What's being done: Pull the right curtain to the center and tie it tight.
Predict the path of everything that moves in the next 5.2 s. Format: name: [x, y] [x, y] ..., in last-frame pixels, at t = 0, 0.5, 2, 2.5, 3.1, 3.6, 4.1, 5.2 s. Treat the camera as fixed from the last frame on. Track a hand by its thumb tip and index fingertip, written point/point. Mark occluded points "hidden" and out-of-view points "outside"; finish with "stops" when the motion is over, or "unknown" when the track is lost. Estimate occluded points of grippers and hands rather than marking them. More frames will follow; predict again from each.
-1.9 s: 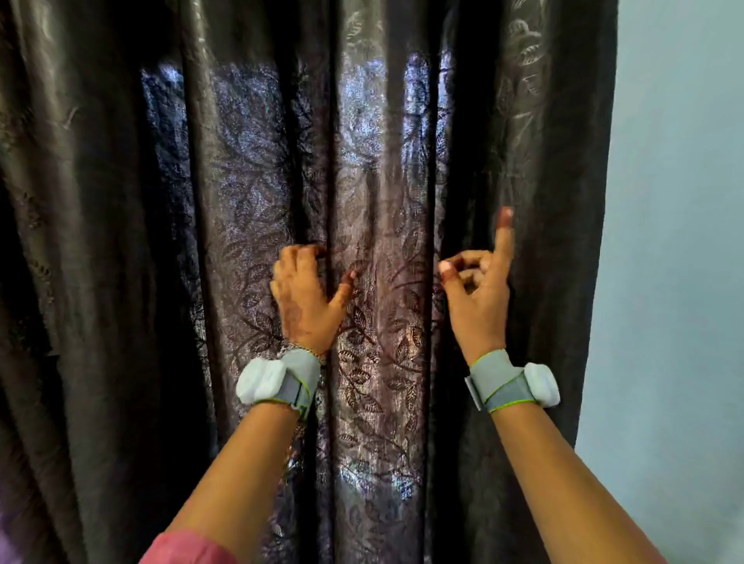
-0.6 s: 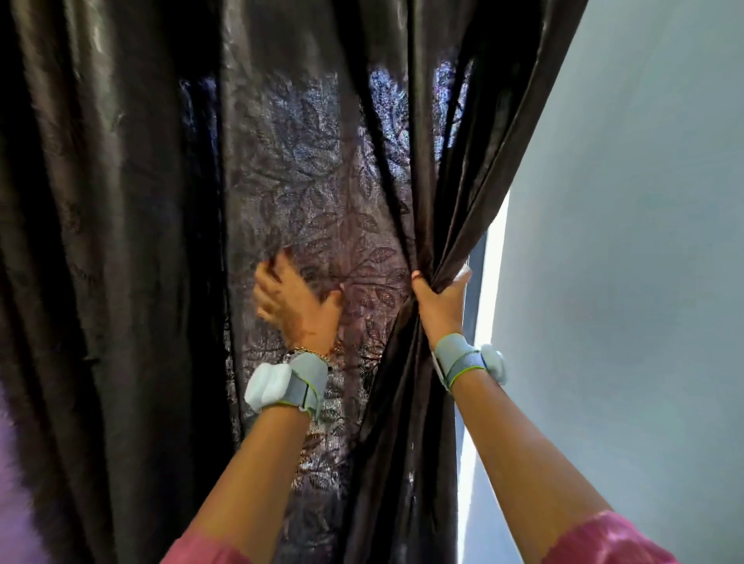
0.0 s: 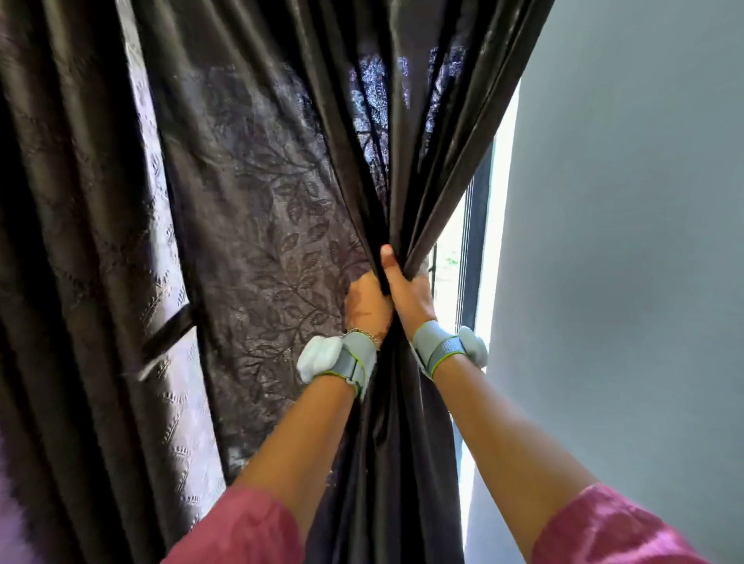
dark brown leaf-patterned curtain: [360, 244] [373, 240] [403, 262] [407, 257] [402, 264] [408, 267] [413, 264] [417, 254]
left hand: [385, 280]/[379, 279] [328, 290]/[258, 273] [369, 290]/[361, 276] [432, 286]/[418, 281] [415, 280]/[375, 271] [414, 282]/[411, 271] [385, 275]/[387, 277] [424, 271]/[432, 258]
right hand: [376, 255]/[398, 249] [393, 266]/[402, 257] [392, 289]/[401, 272] [387, 310]/[399, 289] [446, 283]/[440, 298] [403, 287]/[410, 290] [398, 288]/[401, 279] [423, 286]/[427, 286]

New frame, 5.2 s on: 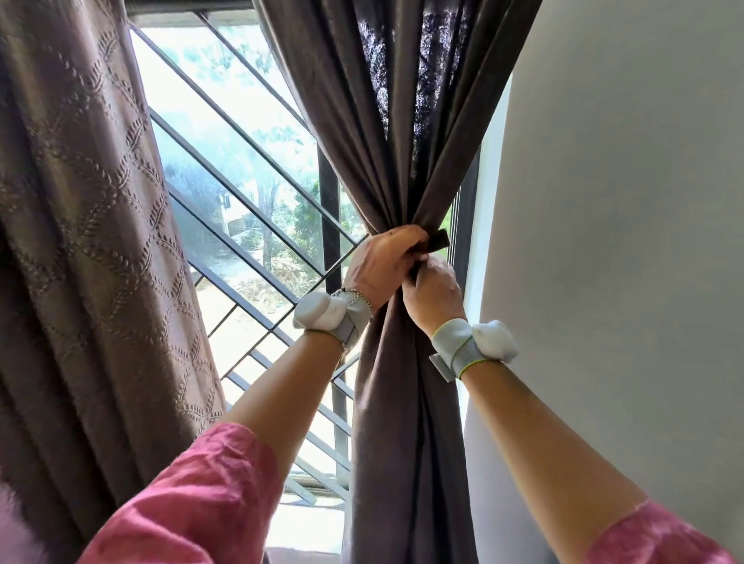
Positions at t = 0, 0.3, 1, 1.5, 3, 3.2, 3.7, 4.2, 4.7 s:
dark brown leaf-patterned curtain: [405, 233] [410, 232] [405, 228] [398, 231] [402, 229] [403, 234] [412, 238] [421, 233] [417, 238]
left hand: [412, 251]/[421, 236] [416, 254]/[420, 245] [412, 254]/[394, 251] [399, 263]/[400, 251] [393, 255]/[391, 252] [410, 269]/[404, 260] [416, 257]/[390, 261] [416, 257]/[390, 266] [419, 260]/[411, 251]
right hand: [411, 267]/[415, 267] [425, 252]/[430, 259] [420, 248]/[410, 230] [406, 277]/[401, 272] [407, 255]/[405, 221] [432, 249]/[416, 226] [428, 253]/[417, 232] [420, 251]/[423, 240] [429, 229]/[430, 240]

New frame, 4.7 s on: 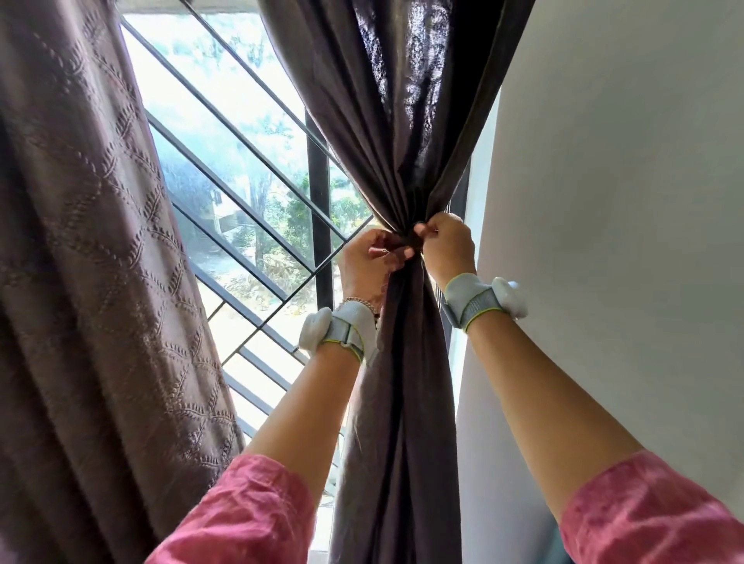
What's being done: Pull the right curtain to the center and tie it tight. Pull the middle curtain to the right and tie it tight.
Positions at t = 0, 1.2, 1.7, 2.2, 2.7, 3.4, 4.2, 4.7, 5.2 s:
dark brown leaf-patterned curtain: [409, 233] [225, 257] stops
brown lattice-patterned curtain: [99, 291] [99, 291] [99, 261] [167, 241] [159, 254] [214, 264] [211, 309] [187, 316] [177, 321]
left hand: [412, 255]/[403, 247] outside [13, 278]/[10, 252] [141, 259]/[144, 250] [46, 258]/[2, 248] [121, 288]/[108, 264] [136, 347]/[152, 314] [140, 345]/[158, 333] [132, 350]/[147, 338]
right hand: [422, 224]/[423, 236] [74, 239]/[111, 225] outside/[48, 227] [188, 215]/[207, 221] [159, 225]/[180, 227] [146, 248]/[175, 237] [156, 339]/[159, 329] [126, 374]/[148, 340] [132, 356]/[129, 342]

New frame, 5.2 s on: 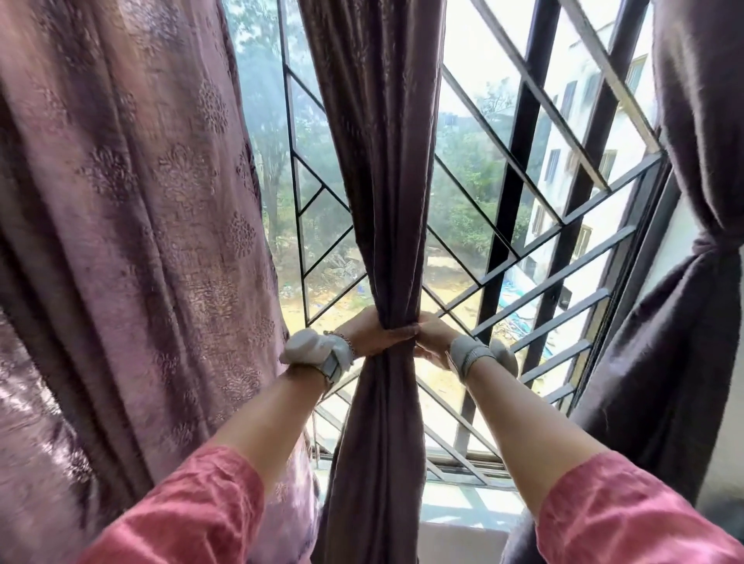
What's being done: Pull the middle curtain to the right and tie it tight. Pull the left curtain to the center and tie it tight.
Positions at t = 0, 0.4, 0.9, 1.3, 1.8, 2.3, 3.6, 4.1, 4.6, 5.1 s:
brown lattice-patterned curtain: [395, 302] [390, 300] [383, 290] [382, 287] [402, 291] [405, 290] [363, 288] stops
mauve floral curtain: [151, 256] [151, 256] [151, 256] [151, 256] [151, 256] [151, 256] [151, 256] [89, 263] [145, 256] [136, 252]
left hand: [416, 331]/[410, 320] [412, 332]/[405, 324] [404, 295]/[382, 302] [414, 298]/[391, 303] [385, 312]/[386, 316] [389, 318]/[395, 302] [162, 245]/[113, 212] [140, 298]/[151, 275] [87, 260]/[21, 265] [181, 299]/[188, 299]
right hand: [394, 337]/[382, 323] [401, 335]/[392, 337] [433, 326]/[412, 323] [405, 352]/[397, 342] [405, 313]/[411, 316] [403, 314]/[418, 297] [229, 279]/[267, 252] [103, 263]/[165, 253] [231, 256]/[247, 264] [167, 265]/[187, 261]

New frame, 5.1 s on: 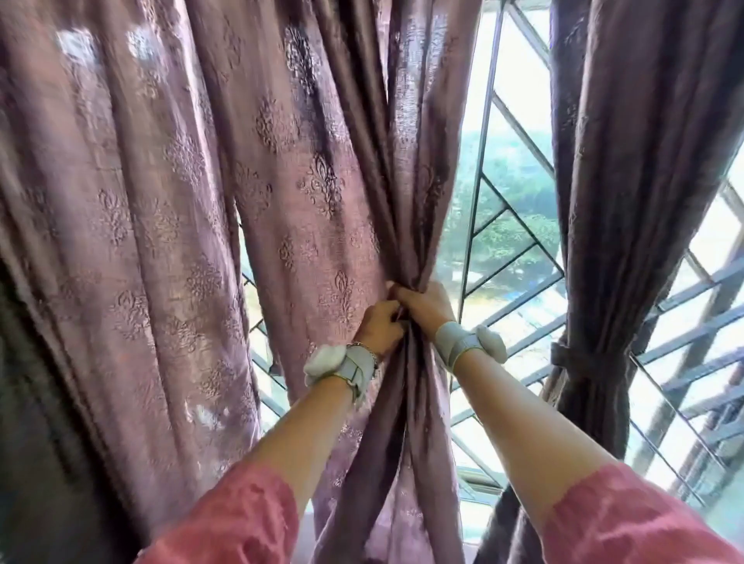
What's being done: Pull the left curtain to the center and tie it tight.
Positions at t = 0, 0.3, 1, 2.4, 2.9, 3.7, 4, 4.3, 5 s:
mauve floral curtain: [366, 273] [391, 277] [433, 288] [403, 293] [387, 301] [397, 299] [390, 288] [391, 281] [383, 293]
left hand: [407, 321]/[405, 320] [354, 296]/[295, 287] [405, 310]/[395, 300] [399, 315]/[403, 312] [386, 325]/[387, 313] [408, 327]/[400, 327] [425, 305]/[392, 328] [415, 311]/[394, 320] [371, 315]/[389, 312]
right hand: [394, 287]/[402, 282] [453, 286]/[452, 287] [437, 297]/[438, 280] [385, 350]/[380, 317] [416, 351]/[402, 340] [406, 351]/[407, 299] [393, 354]/[427, 292] [392, 338]/[426, 311] [386, 331]/[396, 321]

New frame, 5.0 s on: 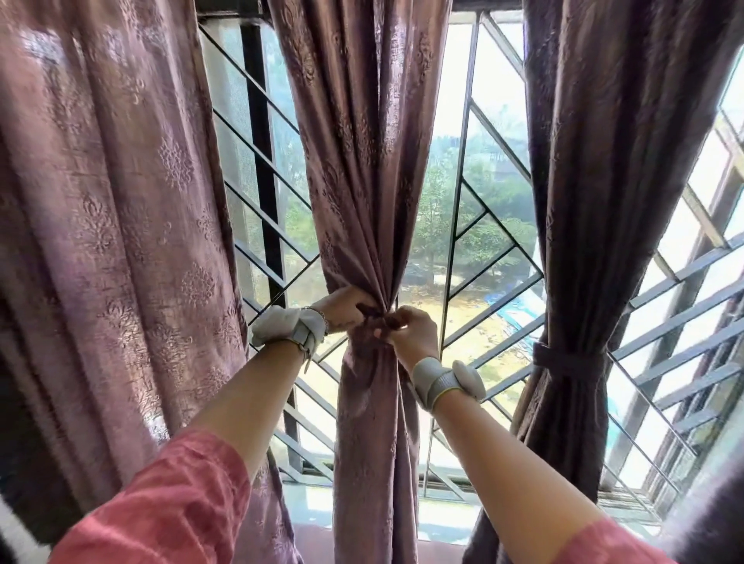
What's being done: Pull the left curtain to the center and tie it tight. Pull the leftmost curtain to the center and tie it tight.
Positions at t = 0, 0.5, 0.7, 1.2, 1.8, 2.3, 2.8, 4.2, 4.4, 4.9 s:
mauve floral curtain: [370, 297] [375, 293] [372, 288] [358, 277] stops
mauve floral curtain: [128, 279] [128, 279] [128, 279] [128, 279] [115, 254] [139, 251] [146, 251] [218, 276] [209, 284] [191, 285]
left hand: [358, 319]/[376, 315] [368, 309]/[377, 305] [355, 310]/[354, 299] [140, 273]/[114, 258] [153, 289]/[161, 282] [155, 280]/[156, 274] [154, 271]/[137, 263] [164, 313]/[166, 302] [179, 309]/[170, 307] [183, 308]/[192, 304]
right hand: [374, 335]/[383, 324] [394, 331]/[396, 327] [377, 314]/[391, 301] [172, 292]/[218, 270] [152, 270]/[171, 267] [177, 267]/[190, 263] [182, 256]/[193, 252] [216, 300]/[222, 284] [201, 307]/[213, 288] [189, 343]/[192, 306]

